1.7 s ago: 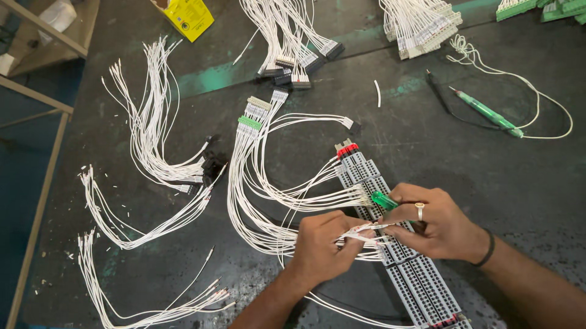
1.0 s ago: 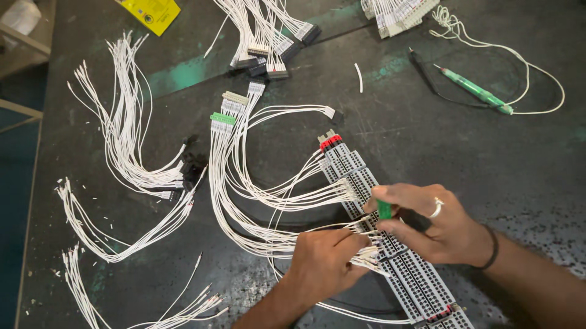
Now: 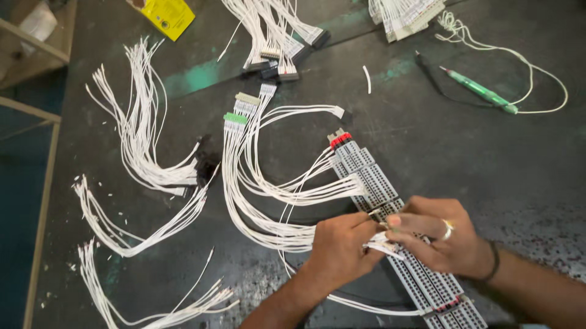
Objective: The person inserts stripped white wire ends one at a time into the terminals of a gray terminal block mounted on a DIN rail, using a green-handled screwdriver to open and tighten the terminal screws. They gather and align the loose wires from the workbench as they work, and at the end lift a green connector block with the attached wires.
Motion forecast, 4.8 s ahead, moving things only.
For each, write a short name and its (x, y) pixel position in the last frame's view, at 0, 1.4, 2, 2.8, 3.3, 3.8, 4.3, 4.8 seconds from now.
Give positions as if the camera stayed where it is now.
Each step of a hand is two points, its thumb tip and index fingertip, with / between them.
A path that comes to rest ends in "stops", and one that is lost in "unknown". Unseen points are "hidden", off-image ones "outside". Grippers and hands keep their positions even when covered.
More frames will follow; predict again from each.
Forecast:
green-handled screwdriver: (390, 225) (388, 204) (386, 195) (386, 211) (387, 195) (388, 182) (383, 189) (405, 174)
left hand: (386, 246)/(381, 231) (366, 238)/(372, 227) (363, 226)/(368, 216) (374, 240)/(374, 225) (378, 240)/(377, 226) (362, 223)/(369, 211) (363, 218)/(365, 208) (367, 225)/(364, 216)
right hand: (395, 236)/(393, 220) (394, 234)/(391, 225) (391, 221)/(384, 215) (393, 219)/(382, 199) (397, 235)/(384, 227) (397, 207)/(386, 202) (389, 217)/(385, 208) (412, 183)/(406, 154)

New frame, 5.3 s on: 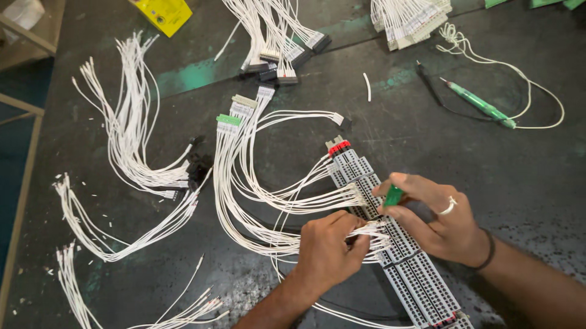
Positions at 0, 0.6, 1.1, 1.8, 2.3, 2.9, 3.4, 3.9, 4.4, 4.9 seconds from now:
green-handled screwdriver: (391, 199) (382, 219) (372, 219) (387, 196) (388, 202) (382, 202) (394, 189) (394, 230) (392, 225) hidden
left hand: (367, 236)/(363, 226) (368, 235)/(365, 228) (367, 236)/(364, 222) (363, 235)/(366, 225) (371, 235)/(366, 224) (357, 230)/(361, 223) (371, 258)/(370, 249) (372, 265)/(373, 254) (380, 259)/(370, 255) (377, 261)/(371, 253)
right hand: (390, 212)/(393, 171) (384, 224)/(378, 201) (374, 229)/(364, 204) (397, 219)/(386, 213) (392, 237)/(389, 223) (383, 229)/(376, 218) (404, 218)/(388, 203) (395, 242)/(385, 213) (391, 236)/(382, 206) (383, 263)/(382, 253)

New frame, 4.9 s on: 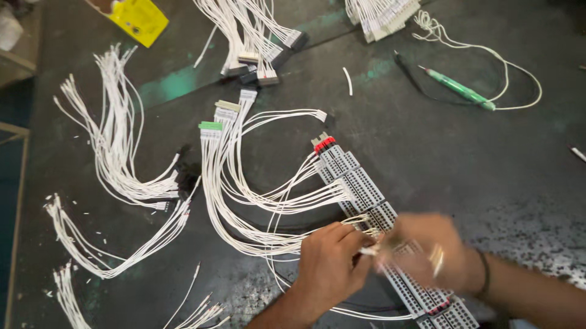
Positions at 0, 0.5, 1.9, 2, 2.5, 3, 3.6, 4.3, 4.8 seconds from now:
green-handled screwdriver: hidden hidden (373, 200) (372, 201) (394, 177) (375, 192) (375, 195) stops
white wire bundle with green connector: (223, 228) (225, 232) (229, 232) (229, 232) (228, 232) (228, 232) (230, 233) (230, 236) (230, 240)
left hand: (372, 254)/(365, 246) (374, 256)/(367, 247) (352, 224)/(354, 217) (352, 223)/(353, 218) (356, 233)/(351, 223) (363, 228)/(358, 220) (363, 229)/(356, 219) (358, 239)/(355, 230) (361, 229)/(354, 223)
right hand: (377, 255)/(374, 245) (381, 249)/(376, 238) (378, 223)/(376, 218) (376, 223)/(373, 218) (401, 186)/(397, 147) (380, 200)/(371, 170) (372, 224)/(359, 208) (389, 223)/(378, 218) (381, 227)/(378, 217)

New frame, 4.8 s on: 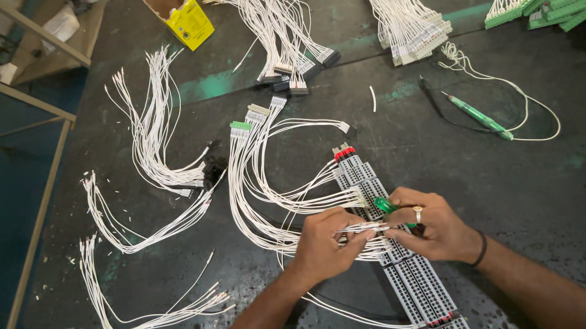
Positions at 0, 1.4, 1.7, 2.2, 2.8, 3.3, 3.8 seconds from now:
green-handled screwdriver: (390, 208) (386, 212) (387, 224) (440, 194) (389, 205) (429, 182) (383, 211)
left hand: (371, 234)/(365, 228) (373, 239)/(367, 232) (371, 246)/(367, 235) (370, 240)/(370, 231) (368, 235)/(366, 227) (368, 242)/(362, 239) (373, 243)/(370, 231)
right hand: (390, 236)/(388, 226) (386, 224)/(380, 193) (375, 247)/(376, 235) (434, 202)/(449, 177) (385, 232)/(385, 223) (430, 190)/(424, 171) (389, 223)/(381, 198)

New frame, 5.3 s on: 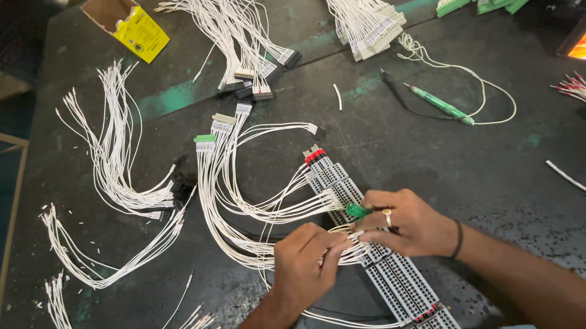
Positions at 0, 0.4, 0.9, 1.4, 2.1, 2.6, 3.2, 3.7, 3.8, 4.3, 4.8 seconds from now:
green-handled screwdriver: (361, 213) (358, 207) (358, 208) (373, 218) hidden hidden (386, 194) (390, 194) (390, 195) (380, 214) (378, 215)
gray terminal block on DIN rail: (373, 243) (373, 243) (373, 243) (373, 243) (373, 243) (373, 243) (373, 243) (373, 243) (373, 243) (363, 238) (362, 235)
left hand: (345, 241)/(342, 237) (341, 232)/(338, 230) (342, 230)/(340, 226) (360, 264)/(351, 265) (359, 265)/(357, 258) (367, 269)/(360, 260) (375, 287)/(337, 231) (353, 238)/(334, 234) (346, 246)/(326, 248) (325, 256)/(323, 258) (329, 256)/(325, 257)
right hand: (364, 242)/(357, 230) (358, 230)/(350, 222) (359, 233)/(351, 223) (375, 233)/(370, 192) (367, 252)/(358, 241) (375, 260)/(363, 254) (385, 208)/(404, 171) (388, 206)/(412, 169) (388, 207)/(409, 170) (382, 224)/(400, 194) (382, 225)/(400, 193)

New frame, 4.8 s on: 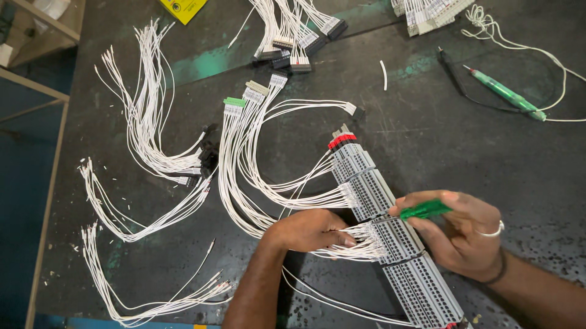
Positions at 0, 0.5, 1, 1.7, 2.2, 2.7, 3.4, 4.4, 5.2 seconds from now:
green-handled screwdriver: (417, 211) (416, 211) (417, 211) (416, 215) (399, 224) (392, 230) (395, 239) (404, 231) (413, 230)
white wire bundle with green connector: (238, 210) (239, 212) (238, 210) (236, 205) (242, 193) (243, 195) stops
gray terminal block on DIN rail: (392, 228) (394, 228) (394, 228) (390, 230) (381, 233) (383, 233) (384, 232) (386, 232) (388, 229)
left hand: (351, 245)/(346, 245) (354, 245)/(345, 245) (354, 245)/(349, 244) (349, 250)/(340, 250) (337, 254)/(341, 256) (339, 254)/(344, 256) (342, 254)/(347, 255) (342, 252)/(346, 255) (347, 252)/(347, 254)
right hand: (417, 221)/(448, 191) (415, 223)/(441, 188) (416, 225)/(441, 189) (411, 232)/(434, 188) (399, 240)/(416, 199) (396, 244)/(385, 223) (398, 253)/(389, 223) (401, 242)/(413, 202) (406, 244)/(425, 201)

